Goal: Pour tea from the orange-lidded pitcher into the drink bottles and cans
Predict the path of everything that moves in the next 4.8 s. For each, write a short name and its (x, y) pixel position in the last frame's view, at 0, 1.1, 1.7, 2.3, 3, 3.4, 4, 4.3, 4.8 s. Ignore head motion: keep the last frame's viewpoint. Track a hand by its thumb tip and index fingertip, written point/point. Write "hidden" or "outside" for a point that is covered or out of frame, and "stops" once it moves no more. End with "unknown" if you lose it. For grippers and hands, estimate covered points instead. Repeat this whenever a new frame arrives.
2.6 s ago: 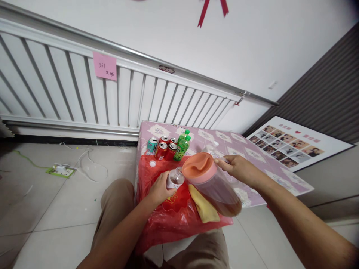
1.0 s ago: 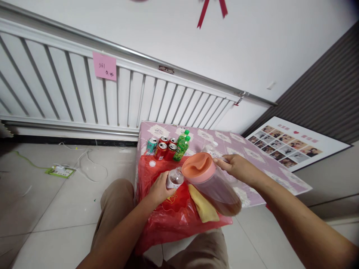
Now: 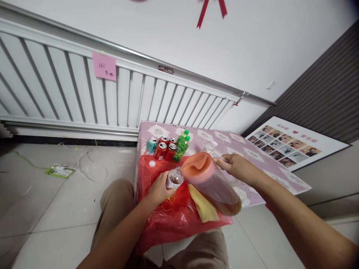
orange-lidded pitcher: (212, 185) (212, 185) (211, 184) (211, 184) (217, 168) (205, 158) (200, 160) stops
right hand: (210, 158)/(226, 168) (210, 158)/(225, 168) (209, 158)/(225, 168) (210, 159)/(225, 169) (236, 157)/(244, 170) (222, 158)/(223, 166) (215, 161)/(214, 168) (223, 170)/(224, 169) (194, 183)/(192, 181)

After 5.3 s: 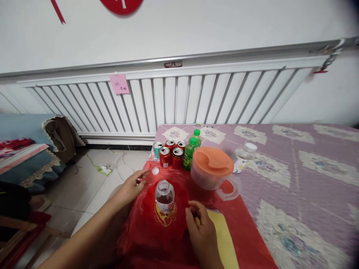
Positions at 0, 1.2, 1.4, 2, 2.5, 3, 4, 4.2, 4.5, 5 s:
white bottle cap: (155, 170) (145, 172) (144, 179) (158, 180) (163, 183) stops
left hand: (145, 182)/(151, 171) (147, 173)/(147, 165) (146, 180)/(146, 169) (161, 186)/(160, 172) (163, 189)/(163, 176) (163, 191)/(166, 180) (161, 192)/(173, 183) (157, 195)/(175, 181) (166, 192)/(166, 182) (165, 193)/(167, 181)
right hand: (187, 209)/(187, 205) (182, 212)/(179, 210) (178, 210)/(182, 199) (162, 206)/(173, 184) (162, 205)/(172, 182) (162, 205)/(171, 183) (162, 207)/(170, 184) stops

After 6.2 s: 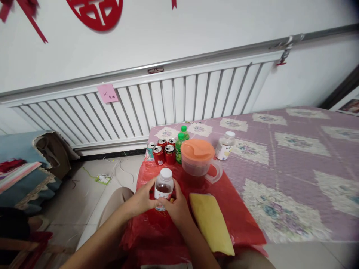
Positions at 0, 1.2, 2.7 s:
small clear plastic bottle: (164, 190) (206, 205) (256, 197)
white bottle cap: (165, 174) (207, 192) (273, 170)
left hand: (162, 202)/(164, 177) (214, 221)/(204, 190) (230, 228)/(224, 199)
right hand: (161, 198)/(168, 177) (223, 192)/(223, 189) (246, 203)/(248, 194)

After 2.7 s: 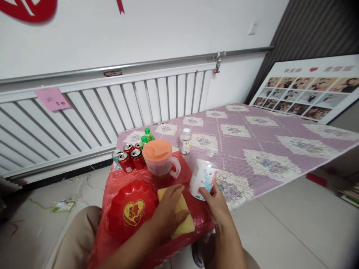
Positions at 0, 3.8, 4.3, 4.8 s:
small clear plastic bottle: (203, 179) (182, 137) stops
white bottle cap: (210, 155) (186, 130) stops
left hand: (189, 212)/(184, 187) (199, 210)/(199, 206) (193, 208)/(196, 201) (92, 192)/(102, 187)
right hand: (198, 186)/(200, 178) (210, 213)/(212, 205) unknown

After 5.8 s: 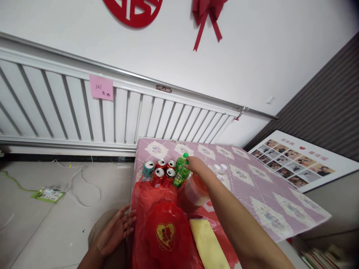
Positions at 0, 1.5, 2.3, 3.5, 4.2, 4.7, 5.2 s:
green plastic bottle: (182, 175) (175, 224) (174, 222) (174, 222) (174, 223) (172, 229) (171, 229)
green bottle cap: (189, 164) (183, 217) (180, 215) (180, 214) (200, 234) (186, 251) (155, 254)
left hand: (124, 210)/(130, 204) (180, 242)/(173, 205) (179, 233)/(178, 213) (181, 233)/(178, 211) (181, 238)/(177, 206) (170, 245)/(171, 228) (156, 265)/(159, 255)
right hand: (183, 165)/(184, 160) (185, 226)/(182, 210) (180, 218)/(181, 213) (182, 221)/(183, 202) (200, 238)/(197, 228) (191, 255)/(190, 250) (157, 257)/(160, 263)

